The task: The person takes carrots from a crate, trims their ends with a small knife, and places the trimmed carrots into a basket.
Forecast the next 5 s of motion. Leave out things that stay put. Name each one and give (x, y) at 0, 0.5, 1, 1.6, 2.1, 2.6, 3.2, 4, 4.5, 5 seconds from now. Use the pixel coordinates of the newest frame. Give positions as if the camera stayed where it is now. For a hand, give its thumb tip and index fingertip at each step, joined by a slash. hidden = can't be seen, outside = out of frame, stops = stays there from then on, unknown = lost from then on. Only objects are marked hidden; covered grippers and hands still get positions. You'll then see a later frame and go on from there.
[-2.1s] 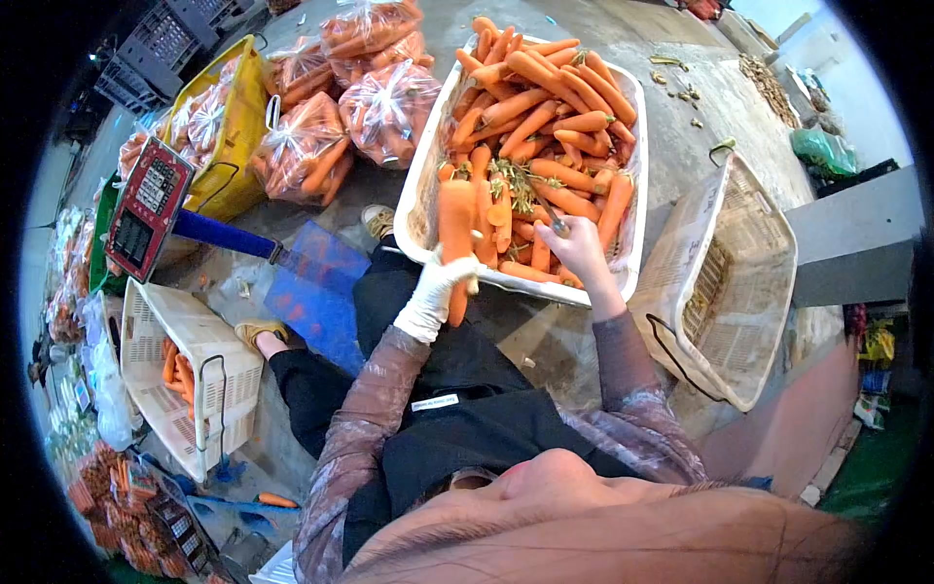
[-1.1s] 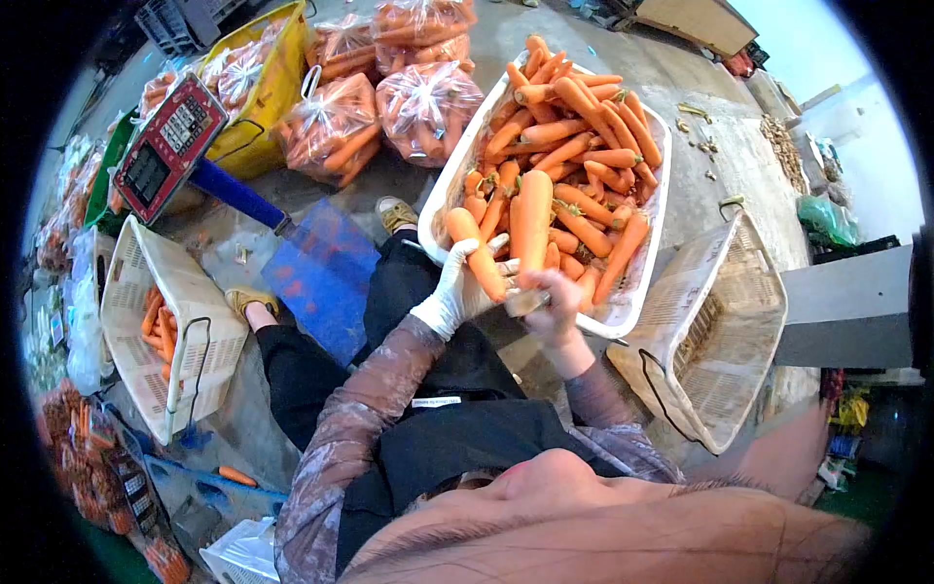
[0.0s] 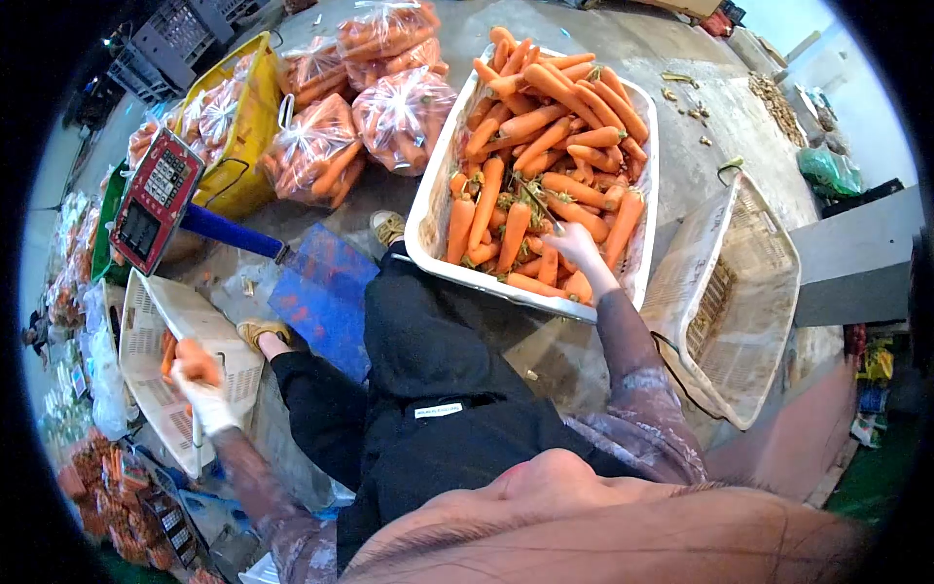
small knife: (543, 212) (552, 170) (534, 240) (569, 231) (504, 260) (465, 268) (508, 221) (519, 216) (472, 200) (533, 254)
medium blunt carrot: (514, 237) (516, 207) (510, 254) (464, 258) (404, 262) (429, 256) (430, 261) (393, 266) hidden hidden
long carrot: (486, 201) (486, 201) (486, 201) (486, 201) (486, 201) (486, 201) (486, 201) (486, 201) (486, 201) (491, 273)
left hand: (191, 358)/(207, 336) (445, 244)/(426, 206) (517, 278)/(505, 255) (452, 233)/(478, 236) (375, 251)/(406, 239) (402, 242)/(435, 229) (400, 244)/(423, 234) (372, 250)/(385, 251) (152, 335)/(159, 317) (490, 242)/(506, 245)
right hand: (541, 233)/(557, 240) (530, 191)/(545, 185) (553, 248)/(570, 253) (570, 257)/(578, 261) (510, 262)/(524, 275) (491, 250)/(506, 265) (490, 256)/(491, 275) (492, 248)/(486, 262) (465, 229)/(483, 231) (524, 286)/(537, 296)

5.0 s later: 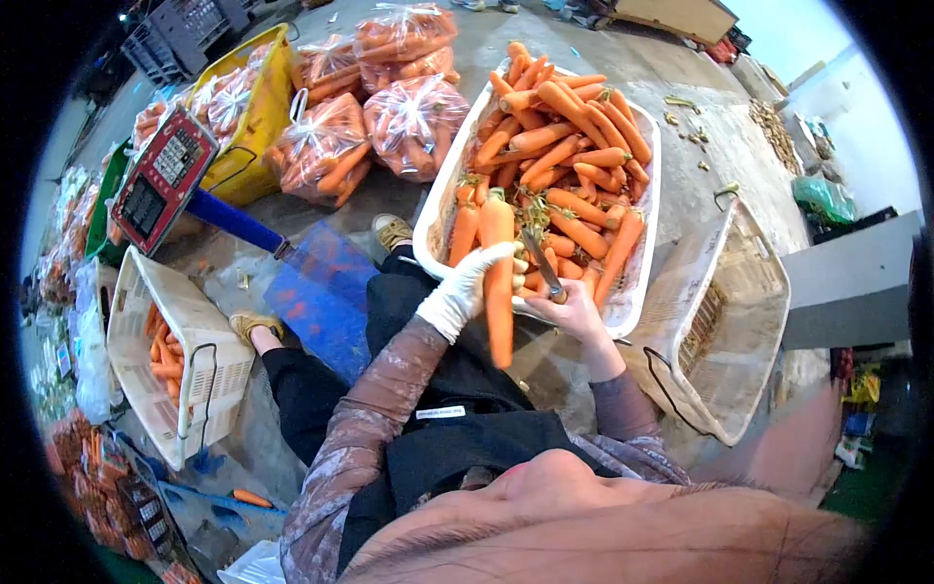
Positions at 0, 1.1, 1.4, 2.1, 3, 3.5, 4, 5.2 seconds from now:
small knife: (541, 264) (514, 238) (471, 216) (556, 191) (559, 268) (622, 238) hidden (538, 290)
long carrot: (499, 280) (400, 297) (200, 311) hidden hidden hidden hidden hidden
plump carrot: (463, 234) (463, 234) (463, 234) (498, 212) (471, 286) (239, 317) hidden hidden
large long carrot: (619, 255) (619, 255) (619, 255) (619, 255) (619, 255) (619, 255) (617, 269) (503, 320)
left hand: (503, 250)/(516, 254) (376, 260)/(408, 263) (181, 320)/(191, 308) (488, 252)/(469, 201) (465, 266)/(495, 267) (232, 293)/(232, 300) (324, 271)/(335, 260) (516, 325)/(509, 305)
right hand: (532, 294)/(543, 305) (521, 269)/(535, 272) (475, 240)/(496, 241) (510, 220)/(530, 219) (563, 282)/(569, 286) (610, 257)/(625, 266) (618, 235)/(632, 230) (557, 312)/(566, 311)

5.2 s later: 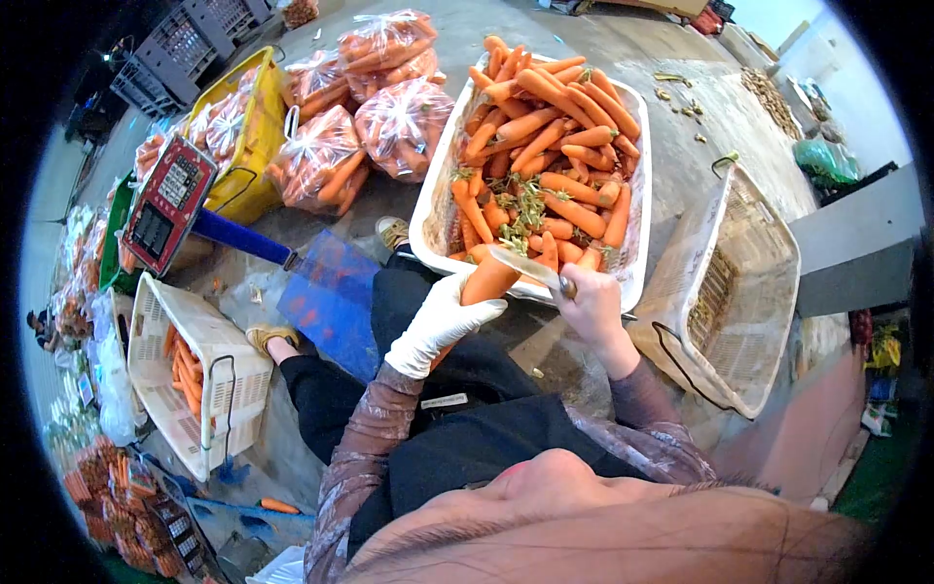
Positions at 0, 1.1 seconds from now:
small knife: (528, 269) (563, 260)
large long carrot: (479, 293) (398, 303)
left hand: (505, 304)/(499, 286) (359, 261)/(387, 270)
right hand: (549, 289)/(558, 287) (562, 273)/(576, 274)

